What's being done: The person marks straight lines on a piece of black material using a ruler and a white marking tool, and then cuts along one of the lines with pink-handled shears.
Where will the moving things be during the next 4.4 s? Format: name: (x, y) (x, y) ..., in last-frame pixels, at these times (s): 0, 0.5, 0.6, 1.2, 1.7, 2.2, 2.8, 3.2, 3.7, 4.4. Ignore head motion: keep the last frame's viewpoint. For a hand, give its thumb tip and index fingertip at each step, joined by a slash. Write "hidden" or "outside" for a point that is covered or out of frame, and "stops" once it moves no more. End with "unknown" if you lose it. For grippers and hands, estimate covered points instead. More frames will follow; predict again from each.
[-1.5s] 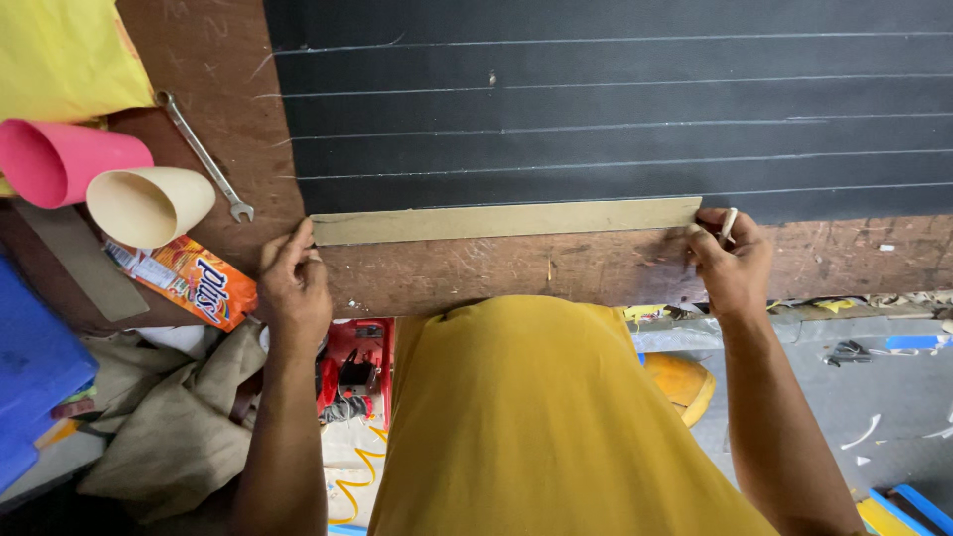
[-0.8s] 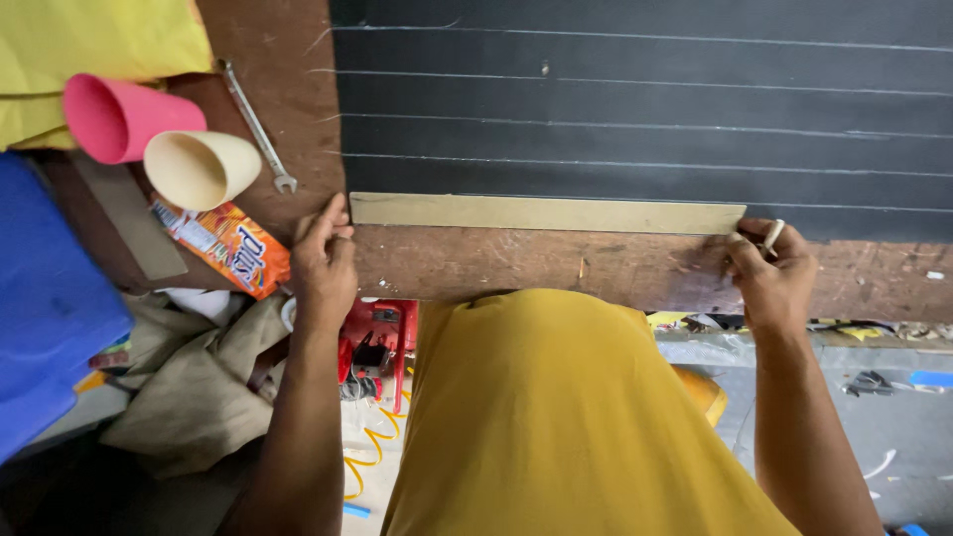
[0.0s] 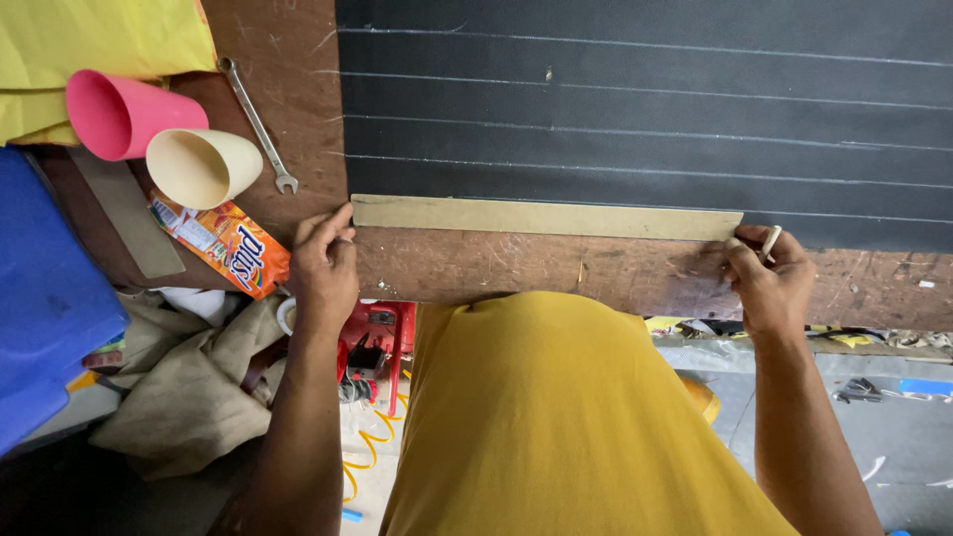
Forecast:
tan cardboard ruler strip: (546, 219) (538, 219) (538, 219) (530, 223) (530, 223) (530, 222) (532, 219) (511, 211) (492, 206) (513, 201)
white marking pencil: (768, 243) (764, 247) (764, 248) (754, 253) (750, 251) (753, 247) (757, 243) (649, 162) (380, 162) (538, 154)
left hand: (344, 239)/(350, 206) (344, 234)/(343, 203) (342, 234)/(343, 202) (347, 238)/(347, 210) (345, 240)/(347, 211) (350, 240)/(349, 211) (348, 240)/(345, 210) (457, 264)/(447, 227) (463, 263)/(450, 216) (457, 258)/(455, 205)
right hand: (735, 244)/(736, 234) (730, 249)/(728, 241) (728, 250)/(728, 240) (728, 250)/(732, 241) (725, 247)/(728, 239) (724, 244)/(726, 234) (728, 242)/(728, 232) (634, 145)/(624, 171) (339, 178)/(338, 171) (508, 177)/(501, 172)

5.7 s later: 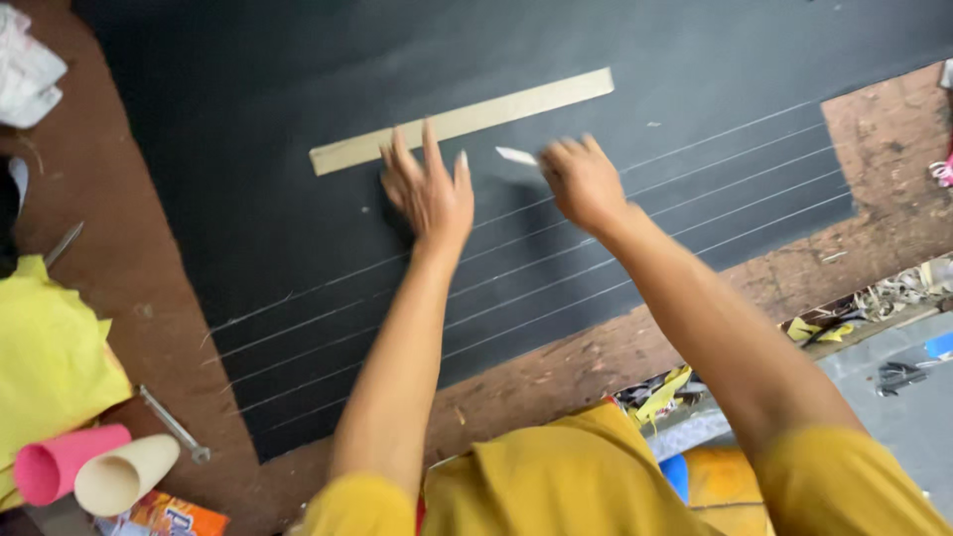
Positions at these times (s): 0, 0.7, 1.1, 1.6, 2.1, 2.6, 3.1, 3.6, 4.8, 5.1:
tan cardboard ruler strip: (463, 121) (458, 102) (458, 102) (458, 102) hidden hidden hidden hidden hidden hidden
white marking pencil: (533, 161) (547, 10) (547, 10) hidden hidden hidden hidden hidden hidden hidden
pink-handled shears: hidden outside outside outside outside outside outside outside (940, 290) (940, 290)
black material sheet: (476, 149) (476, 149) (476, 149) (476, 149) (476, 149) (476, 149) (476, 149) (803, 178) (813, 199) (811, 201)
small white scrap: hidden outside outside outside outside (776, 513) hidden hidden hidden hidden
left hand: (465, 161)/(425, 122) (509, 290)/(479, 264) (758, 334)/(751, 290) (815, 342)/(811, 305) outside outside (936, 352)/(908, 339) (884, 305)/(888, 311) (875, 315)/(879, 313) (876, 315)/(878, 313)
right hand: (549, 167)/(545, 162) outside outside outside outside outside outside outside outside outside

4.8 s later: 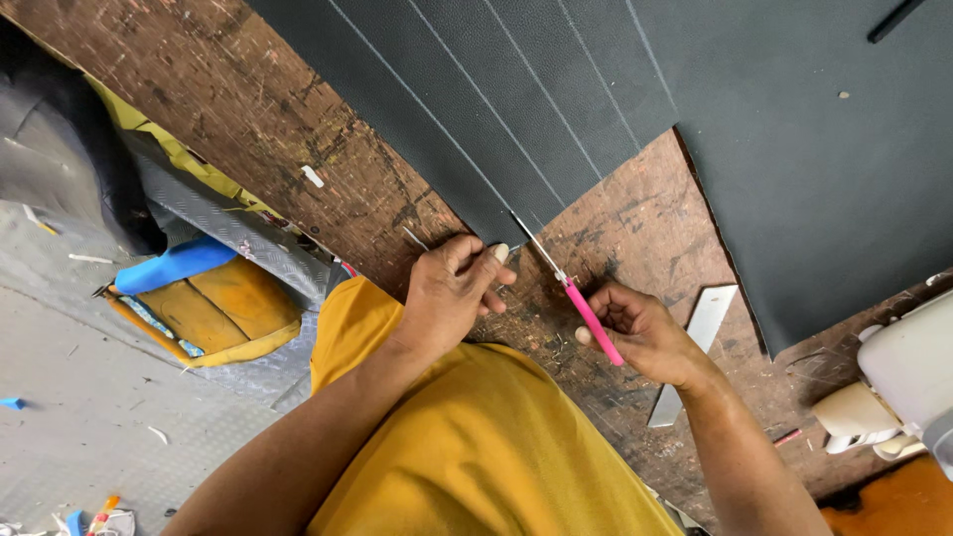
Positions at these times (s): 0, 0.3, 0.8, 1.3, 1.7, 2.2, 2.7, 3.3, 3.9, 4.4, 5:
pink-handled shears: (569, 286) (569, 288) (555, 278) (545, 262) (539, 253) (526, 234) (521, 220) (508, 203) (496, 188) (478, 161) (452, 125)
black material sheet: (625, 89) (622, 87) (612, 90) (602, 85) (593, 77) (591, 76) (593, 71) (596, 72) (593, 72) (598, 61) (605, 59)
left hand: (498, 256)/(507, 258) (499, 257)/(506, 258) (497, 257)/(506, 263) (498, 260)/(501, 272) (496, 262)/(499, 271) (497, 273)/(500, 279) (503, 283)/(504, 291) (506, 289)/(514, 288) (507, 301)/(515, 301) (511, 307)/(520, 310) (522, 322)/(526, 328)
right hand: (580, 339)/(588, 326) (579, 338)/(588, 326) (568, 331)/(579, 318) (561, 316)/(570, 303) (550, 302)/(559, 289) (537, 287)/(547, 274) (530, 272)/(544, 260) (515, 249)/(528, 239) (501, 234)/(515, 229) (477, 209)/(494, 203) (451, 175)/(471, 167)

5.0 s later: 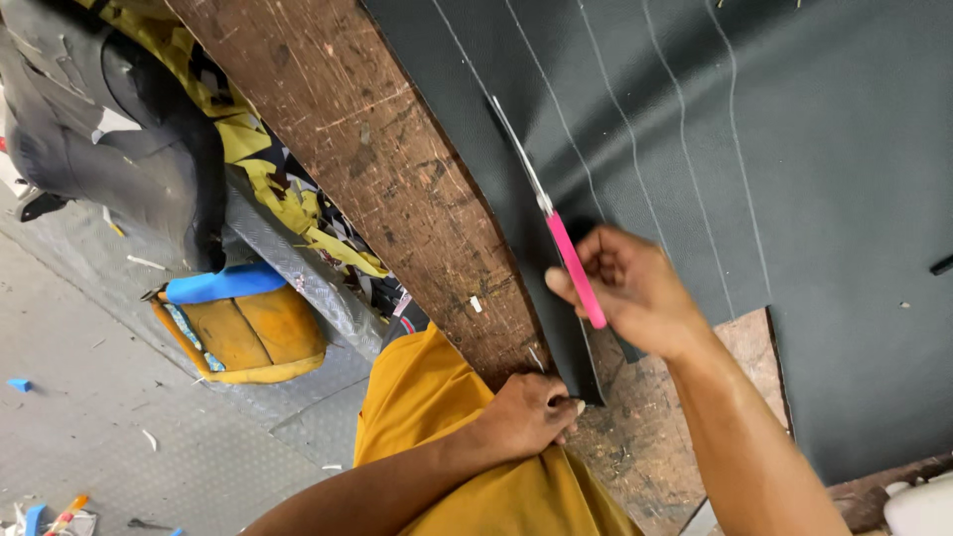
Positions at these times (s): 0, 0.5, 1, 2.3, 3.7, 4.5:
pink-handled shears: (549, 213) (536, 183) (517, 155) (493, 138) (432, 27) outside
black material sheet: (700, 171) (704, 169) (703, 165) (731, 85) outside outside
left hand: (577, 406)/(577, 411) (580, 415)/(568, 427) (584, 429)/(568, 442) (431, 99)/(436, 118) (442, 132)/(451, 152) (466, 152)/(463, 180)
right hand: (556, 279)/(573, 271) (543, 253)/(563, 249) (526, 228)/(548, 227) (506, 193)/(531, 191) (444, 109)/(466, 106) (413, 59)/(442, 61)

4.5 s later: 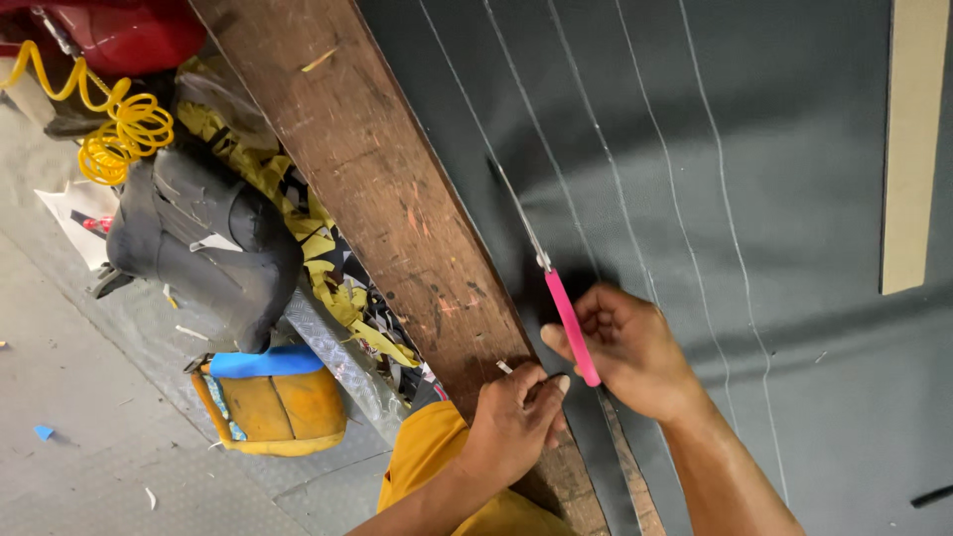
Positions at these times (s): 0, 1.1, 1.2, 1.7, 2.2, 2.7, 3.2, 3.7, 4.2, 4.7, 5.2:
pink-handled shears: (549, 271) (510, 172) (512, 174) (492, 137) (463, 104) (443, 78) (464, 74) (461, 48) outside outside outside
black material sheet: (722, 238) (714, 186) (714, 179) (711, 165) (702, 145) (702, 123) (716, 103) (725, 83) (711, 44) (689, 6) outside
left hand: (566, 384)/(558, 403) (569, 391)/(570, 401) (570, 392)/(569, 400) (574, 402)/(572, 417) (572, 418)/(571, 418) (571, 406)/(574, 401) (385, 34)/(404, 61) (411, 43)/(419, 60) (401, 34)/(414, 60) (386, 28)/(401, 58) (382, 27)/(397, 54)
right hand: (548, 332)/(567, 330) (511, 245)/(532, 248) (509, 239)/(532, 244) (491, 207)/(517, 219) (462, 177)/(491, 192) (445, 152)/(481, 168) (462, 142)/(488, 159) (453, 115)/(481, 139) (422, 60)/(462, 93) outside/(422, 23) outside

